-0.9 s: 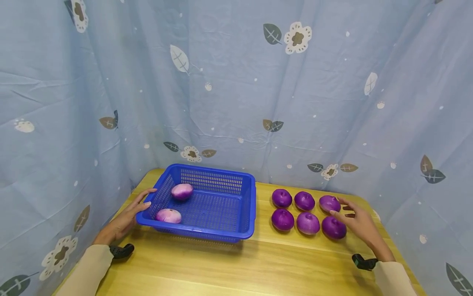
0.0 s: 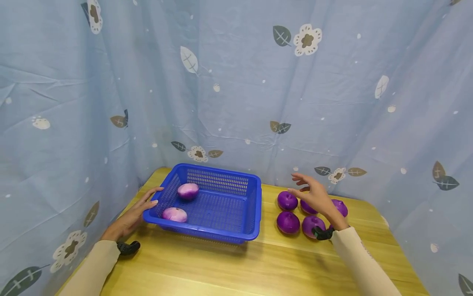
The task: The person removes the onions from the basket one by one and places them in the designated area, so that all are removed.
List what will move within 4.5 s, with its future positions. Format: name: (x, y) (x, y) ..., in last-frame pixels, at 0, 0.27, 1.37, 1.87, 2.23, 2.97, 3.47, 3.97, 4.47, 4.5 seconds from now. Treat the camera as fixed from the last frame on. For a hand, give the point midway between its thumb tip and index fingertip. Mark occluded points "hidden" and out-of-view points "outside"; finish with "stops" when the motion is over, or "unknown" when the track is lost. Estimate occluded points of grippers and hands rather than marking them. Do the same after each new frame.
purple onion: (188, 192) (188, 192) (188, 192) (188, 192) (188, 192) (188, 194) (184, 199) (191, 200) (197, 196) (197, 196)
right hand: (288, 183) (269, 179) (208, 182) (199, 186) (193, 189) (191, 196) (183, 196) (185, 199) (193, 198) (192, 199)

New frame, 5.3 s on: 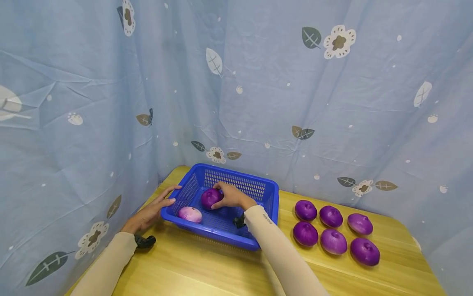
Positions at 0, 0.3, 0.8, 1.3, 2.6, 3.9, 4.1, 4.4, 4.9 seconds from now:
purple onion: (211, 198) (212, 199) (212, 199) (218, 192) (240, 188) (268, 194) (273, 197) (278, 201) (290, 210)
right hand: (209, 198) (208, 200) (207, 199) (213, 192) (235, 188) (263, 195) (269, 196) (275, 201) (287, 209)

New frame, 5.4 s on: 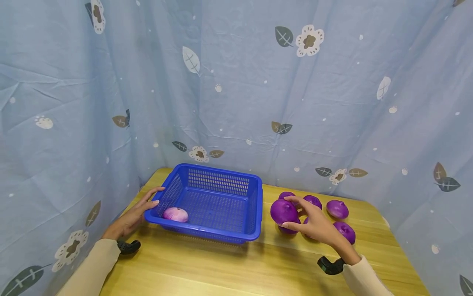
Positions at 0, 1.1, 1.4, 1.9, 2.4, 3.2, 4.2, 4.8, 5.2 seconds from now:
purple onion: (284, 212) (290, 241) stops
right hand: (283, 212) (289, 239) (290, 243) (289, 245) (290, 244) (283, 220) (218, 196) (192, 195) (181, 197)

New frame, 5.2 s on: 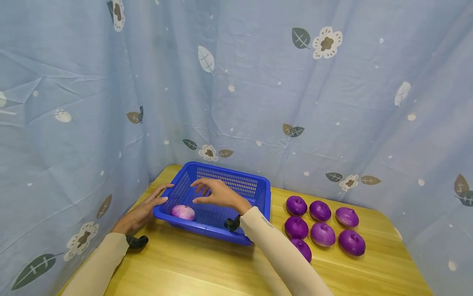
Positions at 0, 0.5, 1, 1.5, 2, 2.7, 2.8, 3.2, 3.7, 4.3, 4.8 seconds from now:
light purple onion: (183, 213) (183, 213) (184, 213) (190, 212) (195, 208) (197, 208) (198, 207) (202, 203) (211, 197) (222, 193) (240, 193)
right hand: (189, 195) (185, 200) (181, 214) (184, 214) (194, 207) (191, 209) (192, 209) (196, 204) (205, 198) (216, 193) (234, 193)

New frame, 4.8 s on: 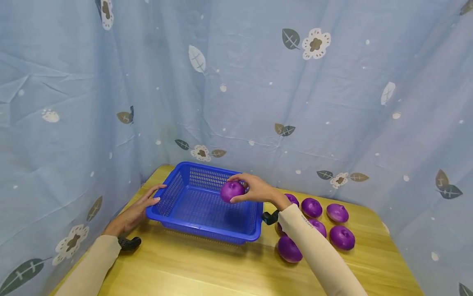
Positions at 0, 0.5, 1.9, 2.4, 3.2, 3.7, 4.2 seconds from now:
light purple onion: (233, 192) (249, 194) (294, 214) (308, 225) (320, 242) (322, 256) (320, 258)
right hand: (227, 192) (244, 193) (292, 213) (306, 224) (318, 240) (319, 252) (317, 255)

